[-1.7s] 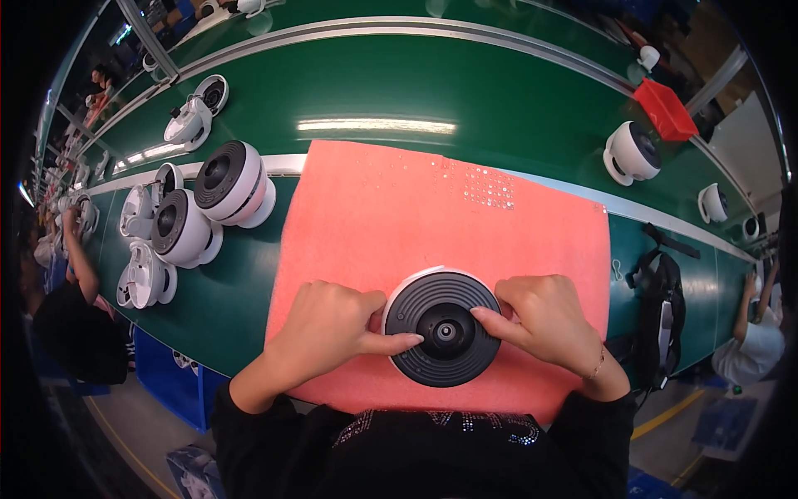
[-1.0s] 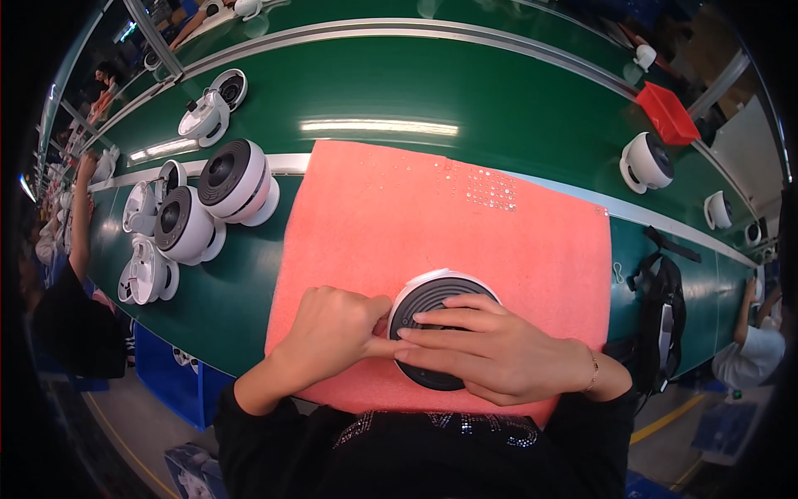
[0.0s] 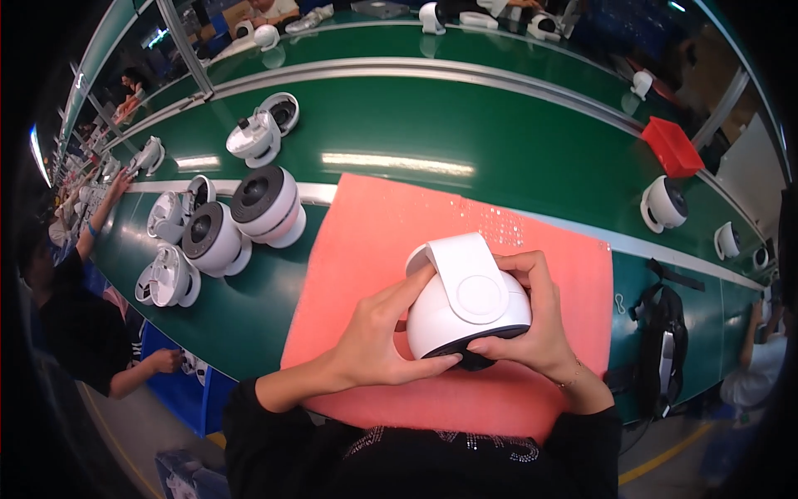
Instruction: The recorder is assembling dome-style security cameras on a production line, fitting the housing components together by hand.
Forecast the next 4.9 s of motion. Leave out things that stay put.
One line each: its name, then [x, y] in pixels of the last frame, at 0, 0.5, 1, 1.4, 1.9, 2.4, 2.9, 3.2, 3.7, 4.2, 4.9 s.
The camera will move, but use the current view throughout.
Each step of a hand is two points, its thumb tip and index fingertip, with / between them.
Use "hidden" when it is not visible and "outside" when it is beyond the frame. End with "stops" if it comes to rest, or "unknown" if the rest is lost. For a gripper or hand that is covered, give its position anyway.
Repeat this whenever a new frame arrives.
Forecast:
white dome camera with black face: [468, 303] [443, 134] [501, 128] [502, 134] [547, 161] [669, 202] stops
white dome camera with black face: [256, 136] [256, 136] [256, 136] [256, 136] [301, 129] [393, 98] [499, 193] [480, 347] [477, 341] [478, 339] [470, 340]
left hand: [453, 360]/[440, 259] [352, 174]/[371, 138] [427, 122]/[457, 128] [464, 125]/[440, 123] [293, 139]/[278, 154] [340, 101]/[359, 109] [472, 166]/[480, 176] [515, 332]/[507, 336] [425, 382]/[424, 356] [435, 371]/[404, 362] [439, 366]/[396, 361]
right hand: [468, 339]/[498, 265] [434, 223]/[469, 110] [460, 165]/[520, 128] [517, 146]/[512, 143] [562, 165]/[559, 172] [522, 203]/[539, 138] [563, 339]/[585, 326] [526, 396]/[519, 352] [503, 336]/[506, 305] [503, 306]/[510, 306] [481, 391]/[457, 346]

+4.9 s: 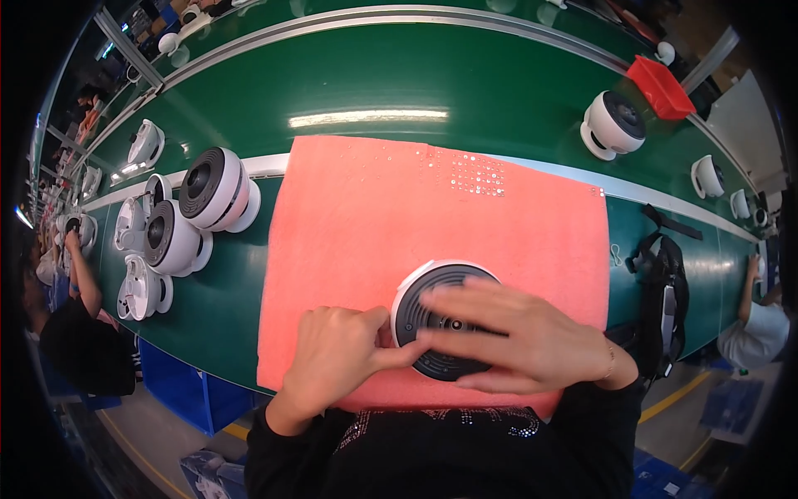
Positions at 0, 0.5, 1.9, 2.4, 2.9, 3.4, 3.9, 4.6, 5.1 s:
white dome camera with black face: [449, 319] [455, 289] [571, 92] [530, 110] stops
white dome camera with black face: [217, 190] [217, 190] [219, 189] [223, 182] [381, 226] [398, 263] [388, 268] [399, 274] [397, 263]
left hand: [420, 346]/[373, 343] [439, 350]/[399, 249] [238, 200]/[168, 209] [221, 189]/[188, 191] [403, 289]/[348, 213] [385, 359]/[347, 281] [372, 353]/[347, 321] [352, 338]/[335, 304] [356, 300]/[364, 288]
right hand: [465, 381]/[431, 335] [457, 341]/[468, 237] [491, 98]/[507, 114] [482, 110]/[478, 129] [396, 194]/[397, 161] [451, 330]/[441, 260] [453, 345]/[418, 300] [452, 347]/[464, 255] [439, 270]/[425, 235]

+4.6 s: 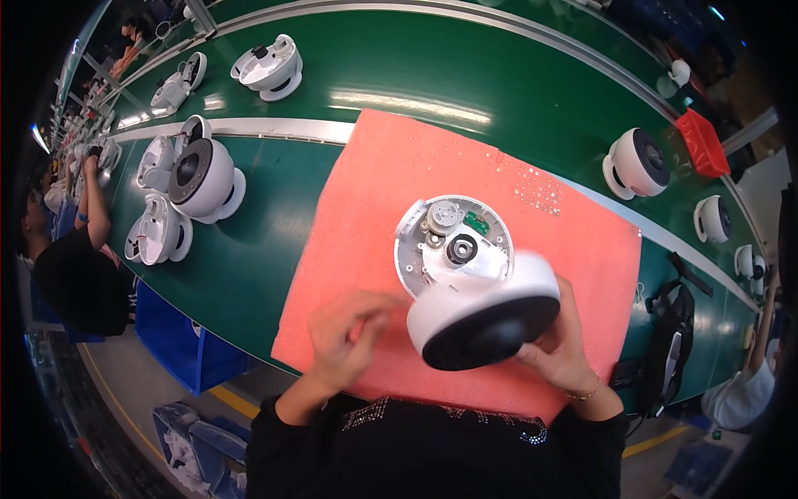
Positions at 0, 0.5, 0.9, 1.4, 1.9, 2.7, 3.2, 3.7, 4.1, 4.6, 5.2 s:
white dome camera with black face: [464, 274] [464, 264] [465, 248] [440, 266] [440, 267] [447, 270] [448, 270] [446, 270] [441, 277] [454, 272] [466, 249]
left hand: [402, 331]/[394, 294] [414, 293]/[430, 282] [411, 284]/[424, 275] [408, 290]/[410, 281] [416, 308]/[424, 292] [452, 357]/[434, 315] [432, 359]/[425, 330] [433, 341]/[421, 302] [378, 312]/[413, 297] [399, 326]/[397, 307] [415, 294]/[402, 274]
right hand: [506, 354]/[530, 268] [514, 280]/[495, 242] [538, 250]/[499, 176] [379, 436]/[364, 415] [440, 368]/[438, 325] [490, 319]/[471, 274] [466, 356]/[462, 312] [455, 360]/[464, 254] [454, 403]/[464, 271] [526, 352]/[515, 294] [493, 213]/[473, 184]

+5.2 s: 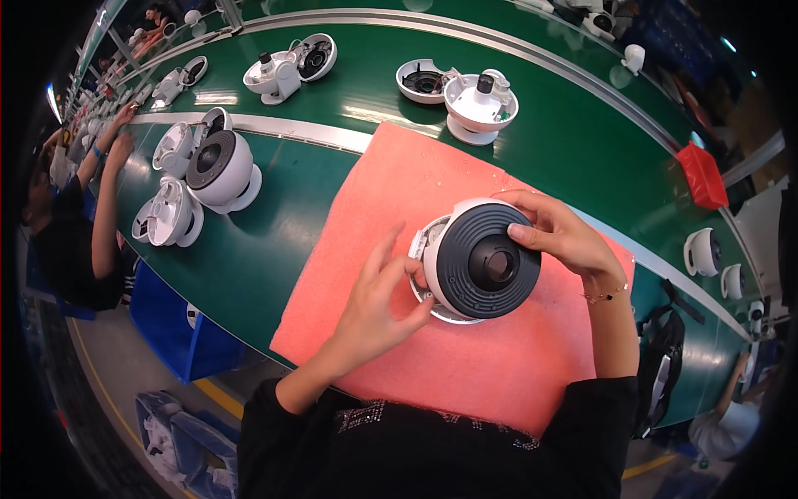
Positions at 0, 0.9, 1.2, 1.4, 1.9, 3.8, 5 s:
white dome camera with black face: [479, 261] [466, 267] [467, 266] [464, 263] [456, 265] [586, 135] [562, 138]
left hand: [427, 300]/[417, 280] [444, 299]/[400, 308] [437, 288]/[398, 302] [430, 280]/[393, 299] [423, 278]/[383, 299] [401, 114]/[439, 88] [527, 122]/[513, 120]
right hand: [508, 230]/[490, 203] [471, 217]/[473, 226] [471, 214]/[487, 222] [461, 208]/[488, 219] [449, 209]/[477, 220] [491, 202]/[566, 116] [624, 186]/[609, 192]

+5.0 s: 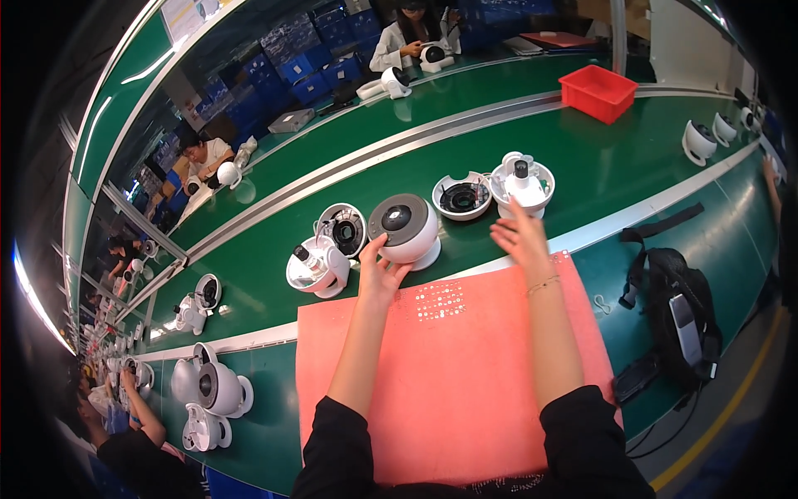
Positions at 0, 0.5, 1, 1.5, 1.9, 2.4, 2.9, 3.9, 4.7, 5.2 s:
white dome camera with black face: [520, 186] [526, 138] [329, 325] [334, 392] [318, 401] [334, 401] [349, 430] [349, 428] [326, 424] [316, 425]
left hand: [385, 234]/[386, 234] [356, 288]/[375, 280] [306, 411]/[346, 380] [314, 463]/[333, 427] [380, 465]/[339, 427] [350, 404]/[325, 374] [383, 459]/[364, 436] [366, 455]/[348, 431] [350, 438]/[329, 440] [345, 438]/[322, 440]
right hand: [510, 199]/[512, 211] [541, 161]/[553, 153] [374, 305]/[367, 277] [395, 378]/[391, 337] [386, 432]/[352, 395] [409, 413]/[368, 384] [404, 444]/[366, 413] [389, 419]/[392, 394] [364, 443]/[343, 405] [355, 442]/[323, 424]

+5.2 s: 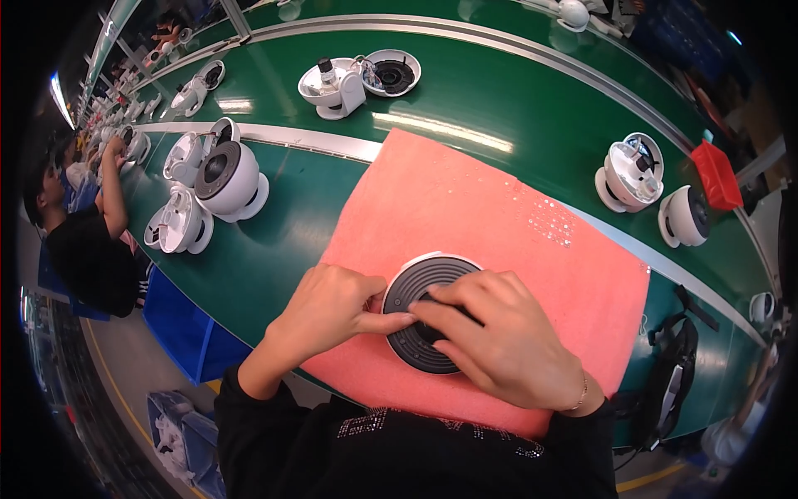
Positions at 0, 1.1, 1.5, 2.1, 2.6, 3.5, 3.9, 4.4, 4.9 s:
white dome camera with black face: [438, 312] [438, 175] [447, 83] [542, 109] [541, 129] [558, 132] stops
white dome camera with black face: [631, 175] [631, 175] [631, 175] [631, 175] [650, 190] [446, 216] [433, 251] [397, 251] [437, 257]
left hand: [407, 321]/[365, 308] [406, 232]/[402, 152] [346, 147]/[379, 115] [483, 98]/[495, 108] [524, 121]/[495, 112] [316, 240]/[376, 240] [289, 282]/[340, 253] [297, 330]/[343, 264] [384, 271]/[394, 248]
right hand: [450, 344]/[428, 307] [423, 201]/[457, 152] [415, 181]/[472, 96] [517, 125]/[535, 123] [651, 202]/[655, 217] [491, 186]/[472, 170] [476, 233]/[457, 213] [378, 373]/[340, 343] [478, 255]/[480, 233]

